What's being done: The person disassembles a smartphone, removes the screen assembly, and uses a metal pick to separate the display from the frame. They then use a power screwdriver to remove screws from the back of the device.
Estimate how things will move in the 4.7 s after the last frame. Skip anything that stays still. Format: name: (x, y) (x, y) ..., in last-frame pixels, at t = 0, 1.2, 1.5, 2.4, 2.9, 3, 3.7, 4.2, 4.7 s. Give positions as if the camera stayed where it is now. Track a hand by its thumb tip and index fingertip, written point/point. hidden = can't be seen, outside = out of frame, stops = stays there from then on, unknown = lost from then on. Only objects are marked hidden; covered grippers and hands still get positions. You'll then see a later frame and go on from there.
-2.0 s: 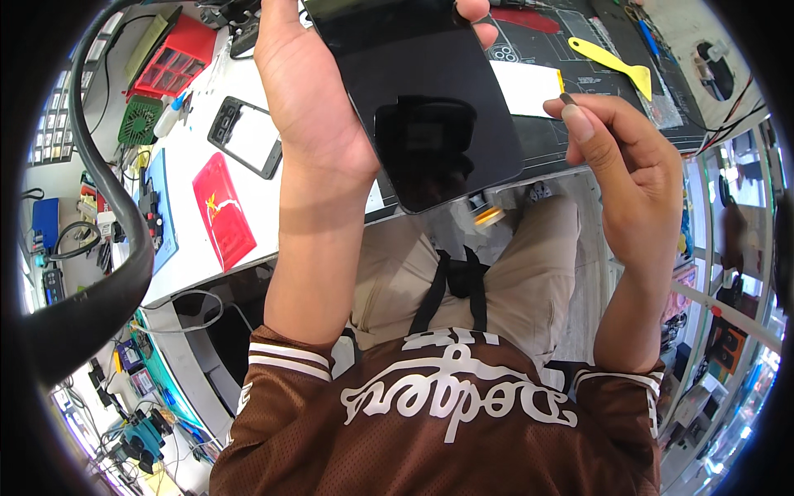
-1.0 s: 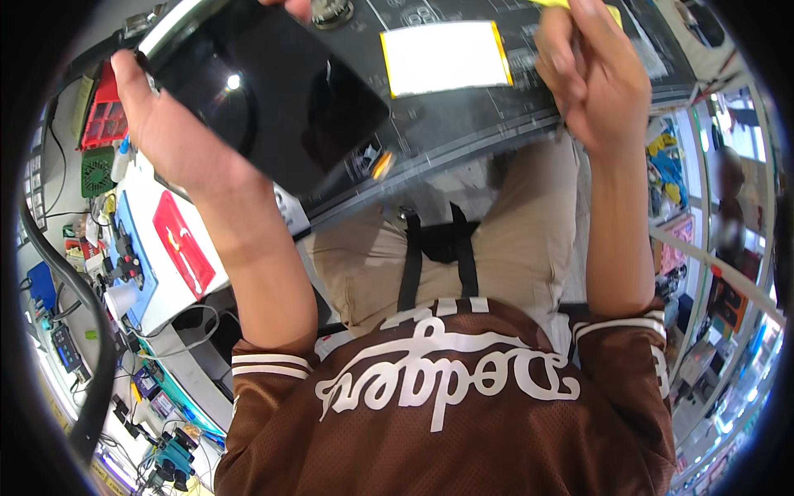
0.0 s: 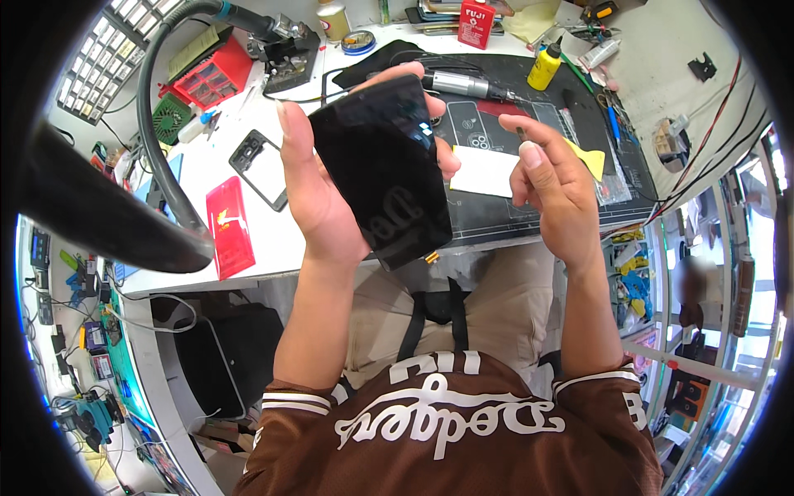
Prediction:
black smartphone screen assembly: (385, 167) (353, 225) (361, 223) (430, 235) (456, 247) (457, 248) (467, 250) (440, 232) (398, 174)
thin metal pick: (521, 134) (589, 128) (626, 127) (541, 137) hidden hidden hidden hidden hidden
yellow squeeze bottle with black nozzle: (543, 68) (543, 68) (543, 68) (549, 157) (557, 161) (562, 160) (571, 161) (574, 109) (550, 88)
left hand: (258, 113)/(409, 71) (278, 160)/(353, 133) (294, 157)/(366, 134) (353, 151)/(456, 147) (384, 151)/(489, 156) (386, 151)/(490, 158) (398, 153)/(504, 162) (358, 142)/(469, 134) (307, 92)/(426, 75)
right hand: (531, 143)/(502, 134) (583, 132)/(589, 123) (615, 127)/(623, 122) (539, 167)/(548, 129) (568, 172)/(561, 140) (573, 171)/(565, 137) (585, 171)/(577, 132) (564, 115)/(580, 85) (537, 76)/(555, 73)

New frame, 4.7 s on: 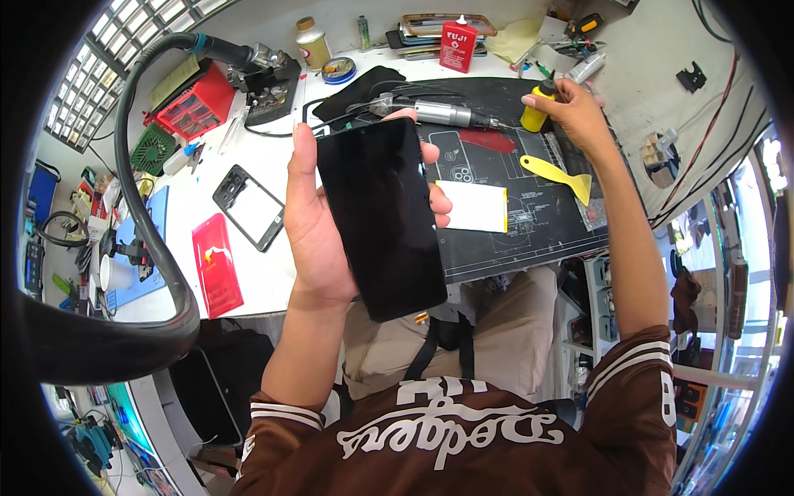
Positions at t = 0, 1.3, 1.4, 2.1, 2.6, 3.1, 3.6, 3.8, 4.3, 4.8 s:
black smartphone screen assembly: (382, 217) (418, 268) (421, 271) (448, 231) (473, 228) (497, 223) (482, 219) (470, 219) (435, 211) (433, 200)
thin metal pick: hidden (614, 187) (601, 197) (510, 169) (516, 167) (521, 161) (512, 153) (502, 152) (484, 149) (473, 141)
left hand: (287, 134)/(409, 111) (299, 173)/(464, 158) (297, 180)/(466, 163) (263, 207)/(470, 139) (348, 257)/(466, 138) (477, 247)/(485, 128) (464, 238)/(475, 122) (419, 233)/(463, 127) (340, 201)/(446, 130) (368, 186)/(448, 130)
right hand: (524, 98)/(542, 92) (607, 194)/(586, 170) (598, 205)/(569, 184) (527, 191)/(508, 153) (541, 191)/(525, 154) (555, 192)/(536, 153) (554, 186)/(529, 146) (543, 180)/(515, 145) (521, 169)/(496, 147) (502, 155)/(481, 136)

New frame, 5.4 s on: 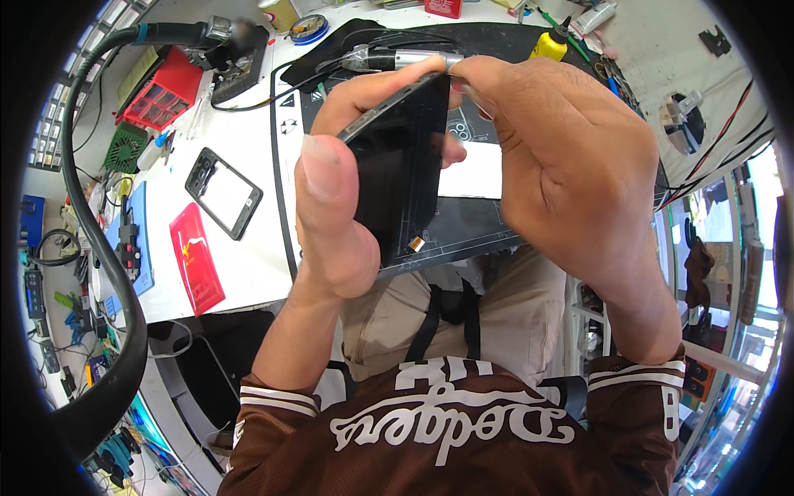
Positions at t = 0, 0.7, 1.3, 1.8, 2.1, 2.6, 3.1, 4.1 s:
black smartphone screen assembly: (399, 164) (392, 150) (386, 162) (375, 159) (384, 157) (386, 155) (398, 147) (414, 157)
left hand: (265, 148)/(423, 70) (307, 138)/(417, 72) (258, 150)/(423, 79) (209, 141)/(403, 58) (204, 147)/(410, 58) (204, 164)/(410, 60) (240, 156)/(417, 63) (290, 153)/(430, 72)
right hand: (510, 107)/(466, 78) (496, 93)/(447, 66) (490, 88)/(462, 78) (500, 92)/(470, 81) (495, 101)/(463, 80) (494, 100)/(465, 85) (517, 116)/(480, 81) (503, 114)/(476, 86)

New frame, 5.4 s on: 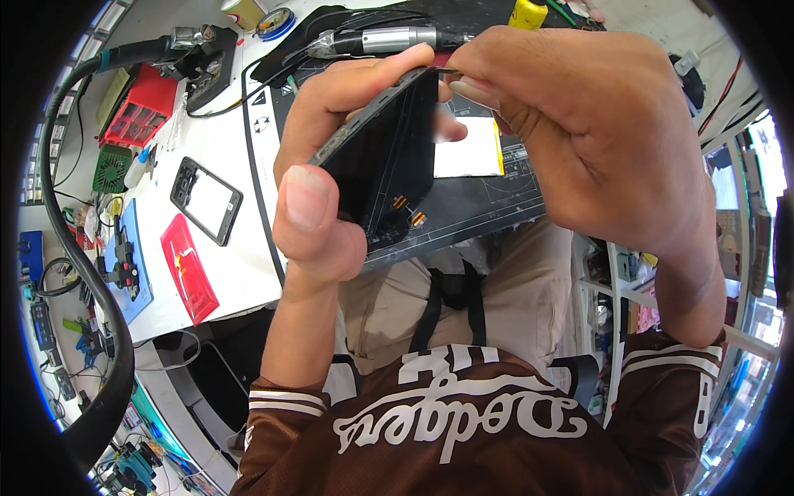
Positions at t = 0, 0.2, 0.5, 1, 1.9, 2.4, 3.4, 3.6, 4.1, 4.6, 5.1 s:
thin metal pick: (449, 72) (448, 74) (451, 75) (451, 72) (441, 67) (469, 78) (458, 90) (462, 92) (467, 87) (471, 88) (462, 83)
left hand: (260, 175)/(407, 53) (243, 182)/(408, 54) (241, 179)/(402, 55) (290, 170)/(415, 60) (282, 163)/(410, 53) (273, 161)/(420, 57) (252, 185)/(403, 65) (250, 187)/(407, 63) (265, 181)/(417, 63) (280, 174)/(416, 62) (290, 160)/(425, 63)
right hand: (507, 87)/(461, 68) (516, 87)/(464, 68) (512, 89)/(468, 67) (519, 101)/(462, 65) (482, 78)/(446, 56) (494, 89)/(473, 76) (483, 98)/(473, 99) (486, 99)/(472, 102) (495, 103)/(479, 96) (492, 97)/(478, 99) (508, 97)/(482, 96)

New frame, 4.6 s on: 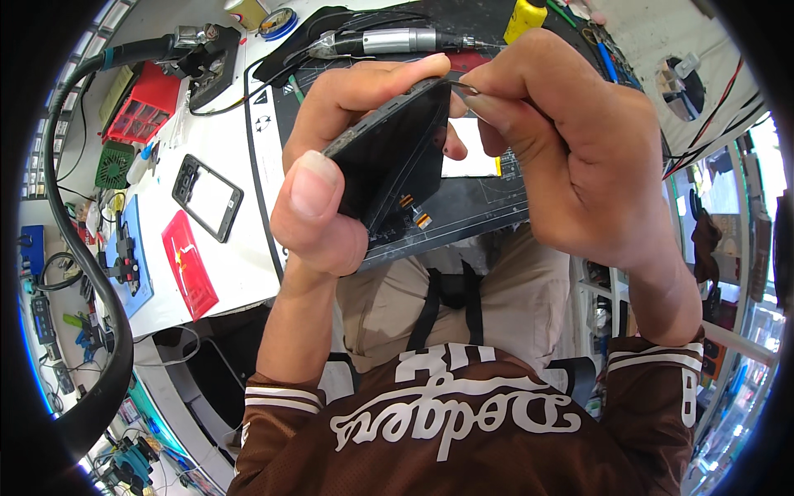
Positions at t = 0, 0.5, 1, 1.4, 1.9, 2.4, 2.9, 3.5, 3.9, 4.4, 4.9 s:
black smartphone screen assembly: (393, 156) (390, 160) (387, 167) (383, 173) (388, 178) (373, 163) (352, 148) (372, 162) (372, 158) (375, 166) (383, 172)
thin metal pick: (465, 88) (458, 84) (454, 86) (446, 84) (466, 103) hidden hidden (437, 85) (441, 85) (447, 97) (447, 86)
left hand: (276, 170)/(412, 62) (286, 157)/(421, 63) (293, 164)/(419, 67) (287, 166)/(414, 69) (285, 186)/(428, 74) (270, 133)/(362, 80) (259, 102)/(336, 54) (306, 118)/(416, 68) (285, 132)/(410, 67) (283, 149)/(423, 82) (302, 149)/(421, 72)
right hand: (487, 97)/(473, 99) (504, 97)/(477, 96) (494, 97)/(472, 96) (497, 90)/(477, 90) (513, 104)/(493, 120) (478, 183)/(463, 110) (435, 143)/(430, 86) (455, 103)/(449, 101) (486, 91)/(467, 103) (498, 96)/(480, 104) (519, 108)/(481, 93)

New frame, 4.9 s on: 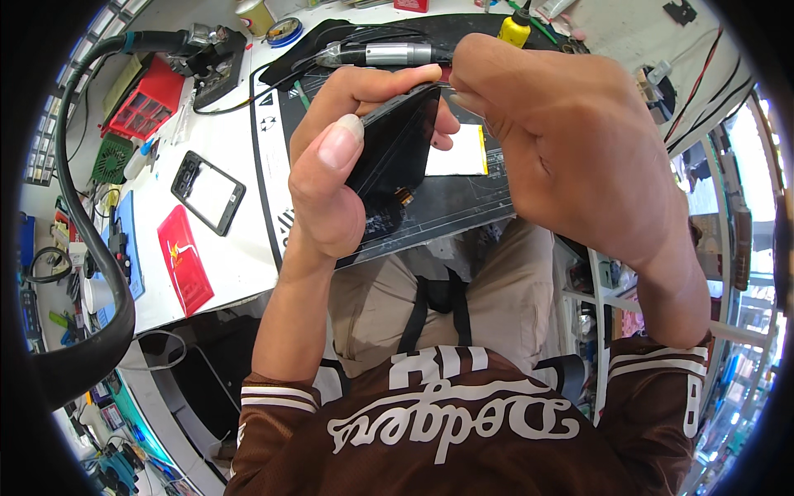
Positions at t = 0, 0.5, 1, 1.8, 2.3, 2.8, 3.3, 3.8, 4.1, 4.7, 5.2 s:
black smartphone screen assembly: (392, 155) (387, 155) (384, 153) (385, 149) (382, 148) (389, 150) (388, 140) (399, 145) (400, 138) (403, 131) (386, 136)
thin metal pick: (447, 87) (446, 84) (445, 87) (441, 83) (442, 87) (449, 104) (444, 104) (458, 122) (455, 117) (449, 108) (440, 107)
left hand: (332, 127)/(423, 78) (328, 119)/(426, 74) (326, 113)/(423, 76) (321, 112)/(416, 76) (323, 102)/(425, 84) (336, 103)/(425, 97) (435, 146)/(387, 89) (441, 132)/(405, 106) (441, 131)/(407, 95) (444, 124)/(403, 87) (429, 126)/(396, 94)
right hand: (502, 105)/(473, 91) (551, 113)/(515, 87) (481, 97)/(477, 93) (528, 83)/(525, 88) (477, 74)/(500, 74) (485, 105)/(491, 97) (538, 169)/(517, 105) (539, 218)/(548, 139) (523, 198)/(509, 124) (491, 122)/(507, 121) (477, 119)/(472, 109)

